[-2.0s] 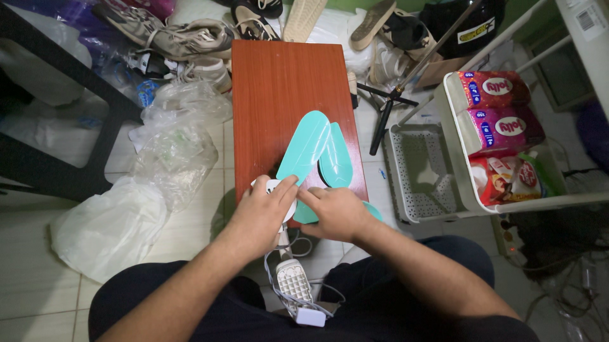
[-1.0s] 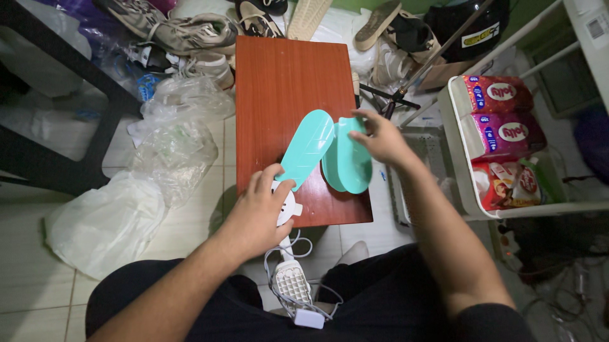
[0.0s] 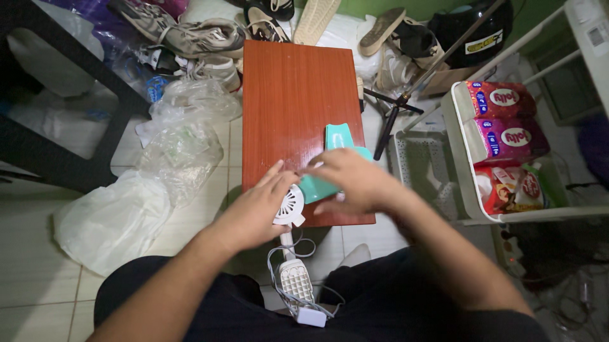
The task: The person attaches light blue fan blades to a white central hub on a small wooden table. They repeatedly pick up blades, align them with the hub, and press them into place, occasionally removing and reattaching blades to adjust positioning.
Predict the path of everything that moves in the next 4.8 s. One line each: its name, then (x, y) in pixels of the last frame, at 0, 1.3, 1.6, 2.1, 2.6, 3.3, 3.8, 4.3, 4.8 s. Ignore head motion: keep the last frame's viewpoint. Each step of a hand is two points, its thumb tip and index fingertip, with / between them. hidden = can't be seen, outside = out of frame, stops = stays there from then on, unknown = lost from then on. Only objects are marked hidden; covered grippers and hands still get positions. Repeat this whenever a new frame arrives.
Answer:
light blue fan blade: (335, 174) (341, 209) (341, 210) (342, 212) (342, 215) (368, 190) (349, 156) (345, 157) (342, 151)
left hand: (289, 229)/(295, 179) (282, 214)/(296, 185) (283, 211)/(298, 185) (281, 214)/(299, 185) (283, 212)/(300, 185) (279, 235)/(301, 184) (298, 232)/(291, 184) (281, 231)/(302, 202) (290, 234)/(298, 212)
right hand: (322, 211)/(308, 172) (302, 226)/(307, 196) (303, 227)/(304, 194) (306, 229)/(306, 196) (307, 230)/(308, 197) (349, 175)/(340, 156) (348, 137)/(356, 118) (345, 143)/(359, 124) (335, 153)/(349, 133)

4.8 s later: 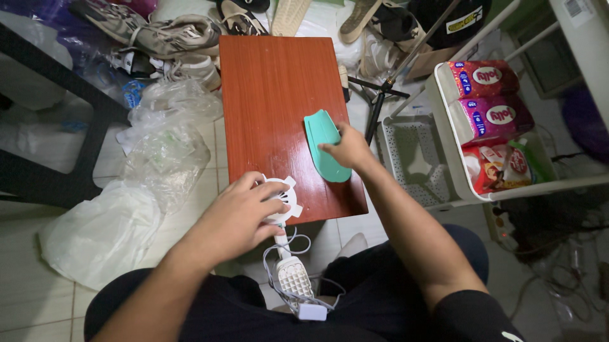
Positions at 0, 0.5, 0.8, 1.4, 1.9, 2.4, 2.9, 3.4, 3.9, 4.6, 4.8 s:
light blue fan blade with sticker: hidden hidden (321, 130) (322, 130) (319, 130) (333, 172) (340, 185) (334, 194) stops
light blue fan blade: (327, 145) (326, 133) (314, 147) stops
left hand: (278, 234)/(284, 212) (271, 232)/(282, 214) (271, 231)/(282, 216) (269, 232)/(281, 217) (273, 237)/(281, 216) (269, 230)/(282, 206) (262, 231)/(285, 208) (267, 230)/(289, 207) stops
right hand: (321, 148)/(334, 127) (321, 140)/(302, 115) (310, 155)/(309, 119) (305, 153)/(310, 117) (317, 146)/(319, 114) (330, 181)/(327, 167) (321, 195)/(312, 178) (316, 191)/(316, 184) stops

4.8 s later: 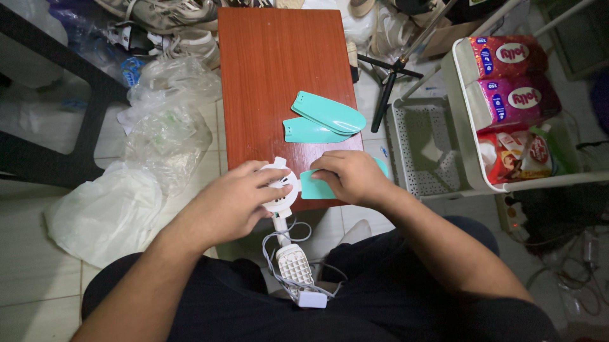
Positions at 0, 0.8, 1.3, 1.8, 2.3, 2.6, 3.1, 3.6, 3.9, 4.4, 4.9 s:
light blue fan blade with sticker: (341, 181) (341, 191) (344, 188) (336, 192) (351, 199) (347, 210) (342, 217) (337, 229) (332, 236) (328, 241) (325, 243)
light blue fan blade: (328, 112) (328, 112) (326, 109) (329, 100) (331, 158) (325, 171) (349, 153) (349, 145) (343, 152) (343, 164) (342, 166)
left hand: (269, 215)/(289, 190) (268, 212)/(296, 194) (283, 229)/(289, 200) (275, 218)/(284, 208) (277, 214)/(286, 205) (275, 214)/(284, 197) (268, 214)/(284, 193) (278, 224)/(278, 199) (277, 219)/(280, 201) (275, 216)/(287, 201) (274, 218)/(286, 202)
right hand: (318, 176)/(315, 171) (318, 152)/(317, 153) (326, 119)/(329, 96) (326, 114)/(335, 89) (332, 176)/(322, 163) (325, 188)/(319, 178) (350, 146)/(335, 137) (342, 143)/(345, 128) (334, 154)/(334, 135) (325, 172)/(323, 157) (321, 176)/(319, 162)

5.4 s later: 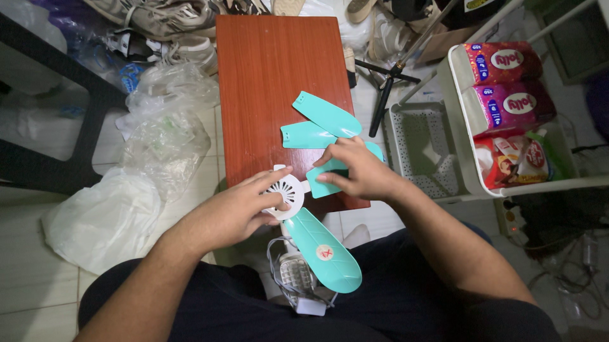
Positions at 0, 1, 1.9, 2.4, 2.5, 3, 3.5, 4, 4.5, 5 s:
light blue fan blade with sticker: (324, 251) (323, 250) (265, 267) (229, 264) (225, 265) (219, 265) stops
light blue fan blade: (342, 172) (342, 172) (340, 230) (318, 255) (314, 258) (307, 262) stops
light blue fan blade: (327, 114) (327, 114) (327, 114) (322, 114) (324, 114) (330, 115) (331, 116) (338, 113) (344, 142) (344, 135)
left hand: (272, 224)/(283, 209) (274, 226)/(288, 209) (283, 232)/(289, 198) (280, 225)/(293, 201) (279, 225)/(293, 202) (274, 225)/(295, 204) stops
right hand: (320, 182)/(320, 167) (314, 185)/(315, 171) (312, 209)/(321, 197) (328, 122)/(336, 106) (328, 125)/(339, 104) (330, 127)/(341, 107) (332, 129)/(345, 102) (337, 120)/(342, 108) (351, 151)/(324, 146) (359, 123)/(332, 113)

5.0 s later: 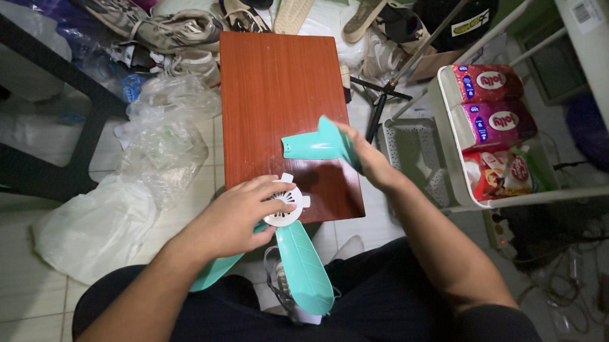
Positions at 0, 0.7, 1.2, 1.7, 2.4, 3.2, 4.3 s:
light blue fan blade with sticker: (219, 266) (223, 265) (225, 264) (226, 266) (226, 266) (208, 185) (268, 135)
light blue fan blade: (314, 146) (314, 146) (314, 146) (314, 146) (314, 146) (315, 148) (342, 130)
light blue fan blade: (304, 268) (308, 265) (309, 263) (311, 262) (309, 264) (235, 275) (204, 190)
light blue fan blade: (341, 144) (345, 171) (337, 184) (337, 190) (335, 195) (322, 258) (239, 277)
left hand: (270, 231)/(291, 210) (275, 229)/(292, 201) (276, 228)/(291, 201) (280, 228)/(291, 201) (284, 228)/(283, 214) stops
right hand: (356, 134)/(329, 124) (339, 167)/(344, 158) (328, 184)/(333, 174) (328, 188)/(335, 180) (322, 193)/(329, 187) (324, 154)/(327, 131) (346, 143)/(350, 131)

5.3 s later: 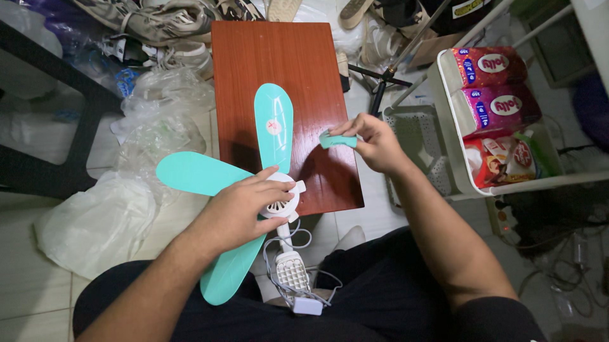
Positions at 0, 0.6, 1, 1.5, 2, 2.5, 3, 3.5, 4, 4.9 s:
light blue fan blade with sticker: (273, 127) (276, 127) (275, 127) (277, 127) (277, 125) (280, 123) (336, 155) (335, 228) (291, 262) (223, 268)
light blue fan blade: (340, 140) (336, 172) (334, 175) (334, 177) (338, 174) (339, 176) (337, 235) (259, 266) (180, 221) (198, 167)
light blue fan blade: (202, 174) (203, 171) (202, 173) (202, 172) (202, 170) (205, 167) (262, 124) (329, 147) (338, 203) (313, 252)
light blue fan blade: (231, 266) (230, 266) (232, 267) (232, 268) (230, 266) (227, 263) (192, 189) (252, 128) (310, 135) (339, 176)
left hand: (282, 222)/(289, 200) (282, 220)/(289, 192) (284, 220)/(290, 191) (286, 221)/(294, 192) (286, 220)/(295, 197) (285, 219)/(293, 200) (275, 222)/(288, 198) (272, 217)/(290, 192) (281, 229)/(281, 196) (280, 222)/(288, 175)
right hand: (344, 141)/(351, 138) (330, 173)/(332, 162) (327, 178)/(329, 167) (325, 180)/(326, 168) (320, 181)/(320, 169) (316, 179)/(314, 168) (326, 220)/(332, 215) (322, 201)/(313, 183) (324, 206)/(310, 184) (301, 205)/(295, 172)

